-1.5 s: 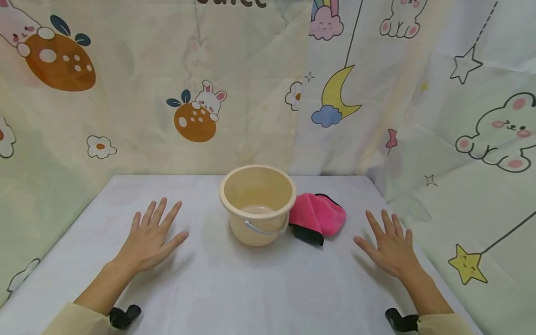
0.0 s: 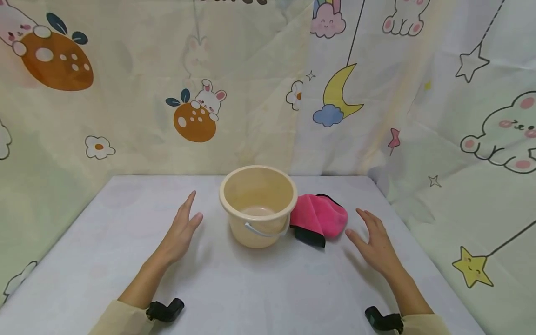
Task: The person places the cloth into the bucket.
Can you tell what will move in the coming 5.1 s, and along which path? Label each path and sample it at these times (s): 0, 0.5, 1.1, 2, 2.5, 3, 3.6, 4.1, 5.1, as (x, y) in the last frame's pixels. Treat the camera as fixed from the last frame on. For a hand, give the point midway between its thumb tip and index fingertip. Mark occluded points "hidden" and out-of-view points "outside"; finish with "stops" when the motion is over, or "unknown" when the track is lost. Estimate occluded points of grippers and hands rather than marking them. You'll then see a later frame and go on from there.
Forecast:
pink and black cloth: (319, 219) (319, 219) (319, 219) (318, 219) (317, 218) (317, 216) (323, 205) (330, 196) (326, 170)
left hand: (198, 202) (203, 196) (219, 191) (225, 193) stops
right hand: (355, 221) (345, 217) (332, 214) (315, 217) (317, 217) (323, 214) (336, 203) (343, 194) (341, 167)

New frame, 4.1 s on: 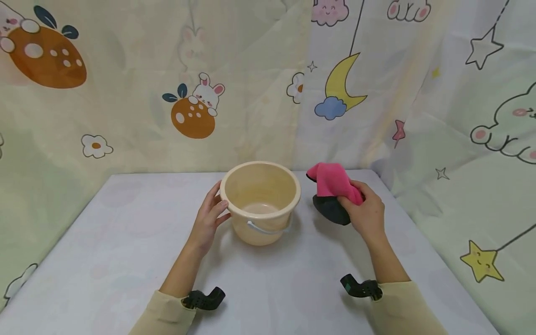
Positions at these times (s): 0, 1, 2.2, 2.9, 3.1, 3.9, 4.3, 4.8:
pink and black cloth: (334, 192) (330, 165) (263, 173) (259, 185) (257, 189) (254, 194) (253, 195) (254, 201)
right hand: (348, 190) (345, 162) (275, 169) (269, 180) (266, 183) (260, 189) stops

